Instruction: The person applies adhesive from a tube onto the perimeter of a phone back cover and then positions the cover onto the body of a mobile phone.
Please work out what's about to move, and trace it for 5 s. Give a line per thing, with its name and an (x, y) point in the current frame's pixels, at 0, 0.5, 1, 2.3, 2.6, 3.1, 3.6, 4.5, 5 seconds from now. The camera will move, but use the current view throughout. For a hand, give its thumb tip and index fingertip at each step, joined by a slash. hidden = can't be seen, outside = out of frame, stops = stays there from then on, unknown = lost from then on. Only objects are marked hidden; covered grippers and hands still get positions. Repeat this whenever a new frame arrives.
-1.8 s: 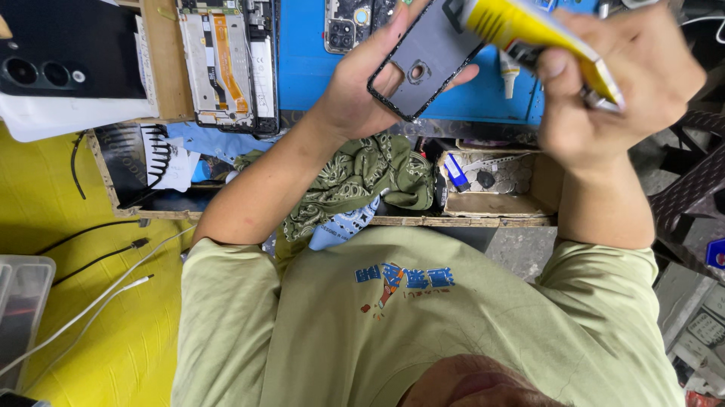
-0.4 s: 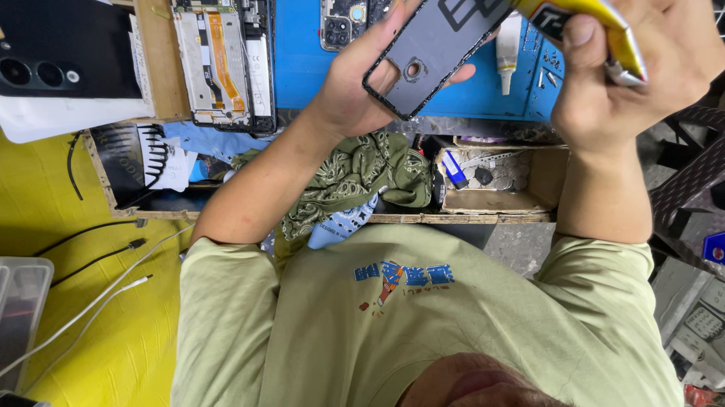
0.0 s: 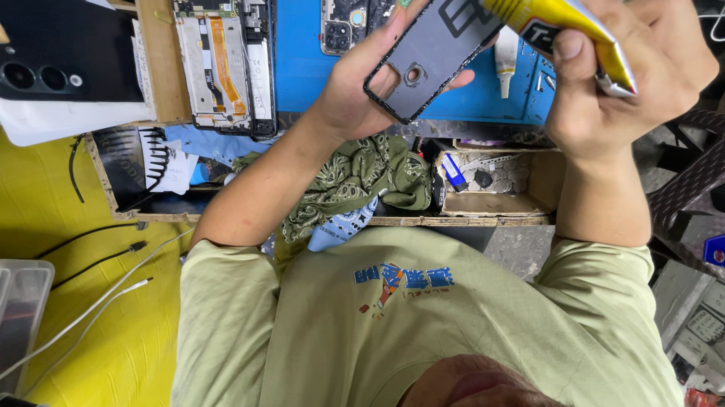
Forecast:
gray phone back cover: (438, 40) (439, 39) (440, 41) (440, 42) (440, 43) (440, 44) (440, 43) (439, 60) (449, 55)
yellow adhesive tube: (557, 23) (563, 16) (581, 17) (573, 18) (583, 18) (574, 20) (574, 20) (598, 33) (534, 111)
left hand: (396, 19)/outside (397, 17)/outside (399, 22)/outside (400, 23)/outside (399, 23)/outside (400, 24)/outside (401, 23)/outside (399, 60)/outside (422, 115)/(447, 5)
right hand: (570, 28)/(572, 3) (577, 28)/(580, 2) (592, 19)/(592, 5) (590, 21)/(587, 5) (585, 16)/(590, 5) (588, 18)/(593, 5) (588, 21)/(591, 3) (625, 44)/(627, 21) (550, 123)/(570, 93)

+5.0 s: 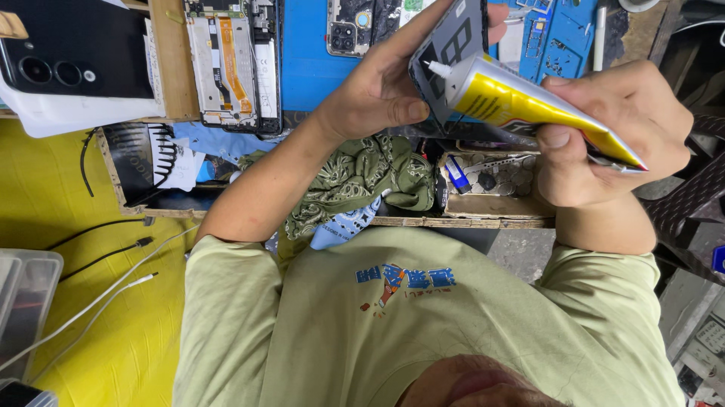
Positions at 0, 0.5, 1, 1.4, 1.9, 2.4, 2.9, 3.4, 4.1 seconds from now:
right hand: (550, 122)/(571, 92) (541, 124)/(559, 95) (540, 123)/(557, 98) (539, 127)/(555, 98) (542, 125)/(557, 97) (544, 129)/(554, 98) (550, 128)/(560, 95) (550, 126)/(562, 98) (557, 120)/(568, 89)

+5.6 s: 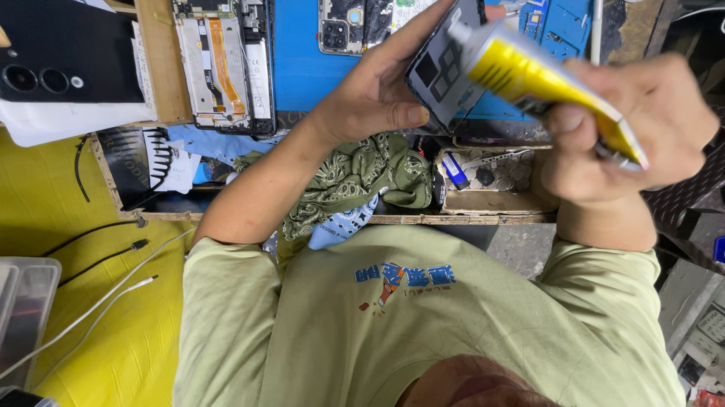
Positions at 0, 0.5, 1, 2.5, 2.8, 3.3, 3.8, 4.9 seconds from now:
gray phone back cover: (447, 63) (450, 65) (449, 65) (448, 65) (448, 65) (449, 64) (364, 19) (373, 30)
yellow adhesive tube: (546, 86) (551, 84) (561, 71) (568, 64) (564, 68) (569, 60) (528, 85) (492, 101)
left hand: (424, 121)/(448, 7) (423, 126)/(446, 10) (422, 126)/(444, 12) (420, 124)/(438, 11) (418, 124)/(438, 10) (417, 123)/(437, 11) (298, 14)/outside (307, 39)/(318, 13)
right hand: (559, 112)/(575, 65) (564, 107)/(578, 64) (567, 103)/(580, 58) (577, 80)/(595, 35) (575, 87)/(593, 38) (575, 85)/(589, 41) (540, 92)/(551, 48) (501, 110)/(508, 77)

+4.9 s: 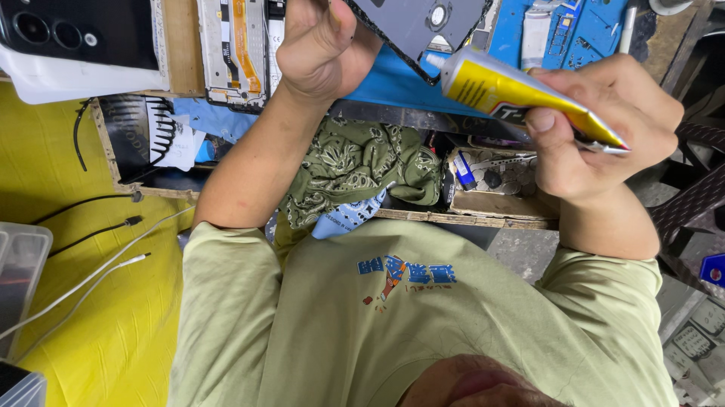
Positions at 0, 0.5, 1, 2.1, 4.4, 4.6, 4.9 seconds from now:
gray phone back cover: (410, 14) (411, 14) (412, 13) (413, 10) (489, 25) outside outside
yellow adhesive tube: (528, 99) (532, 93) (535, 91) (530, 97) hidden (720, 3) (654, 10)
left hand: (339, 17)/outside (341, 19)/outside (341, 20)/outside (343, 19)/outside outside outside outside
right hand: (537, 109)/(547, 76) (537, 106)/(550, 72) (542, 104)/(555, 70) (550, 100)/(559, 79) unknown

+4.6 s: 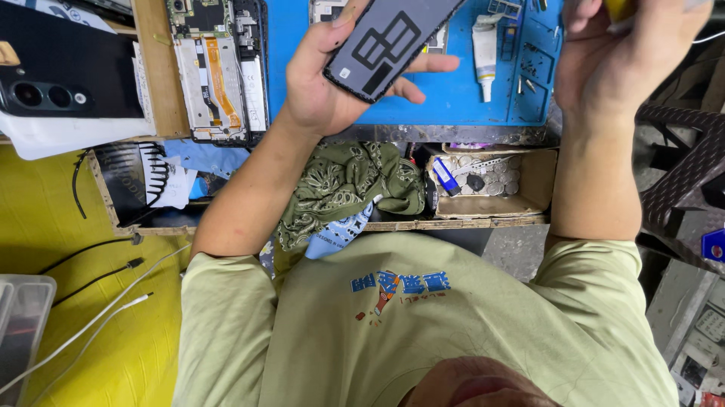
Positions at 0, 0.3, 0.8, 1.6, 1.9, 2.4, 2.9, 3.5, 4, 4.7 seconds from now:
yellow adhesive tube: (621, 9) (562, 23) (554, 22) (550, 25) (556, 21) (556, 20) (561, 19) (547, 23) (535, 29) (527, 36)
right hand: outside (559, 33)/outside (549, 29)/outside (545, 29)/(563, 1) (541, 29)/outside (541, 28)/(554, 3) (546, 28)/outside (548, 40)/(561, 3) (539, 33)/(541, 5) (524, 46)/(552, 12)

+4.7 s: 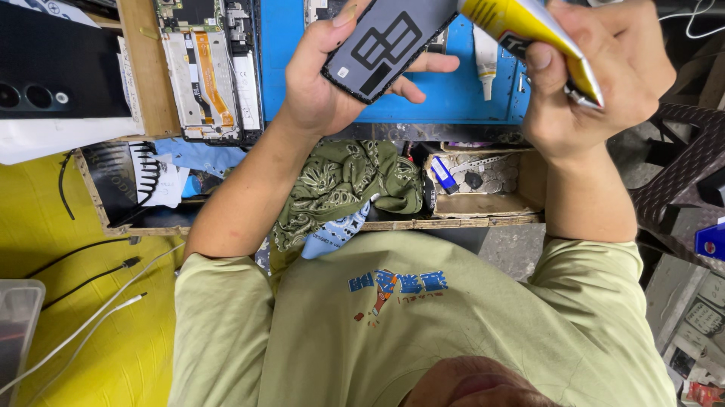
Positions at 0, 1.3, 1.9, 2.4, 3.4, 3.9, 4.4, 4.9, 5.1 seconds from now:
right hand: (532, 41)/(561, 6) (525, 51)/(552, 11) (527, 46)/(553, 6) (527, 47)/(555, 9) (532, 48)/(557, 9) (538, 38)/(558, 7) (541, 40)/(564, 8) (556, 39)/outside (543, 33)/outside

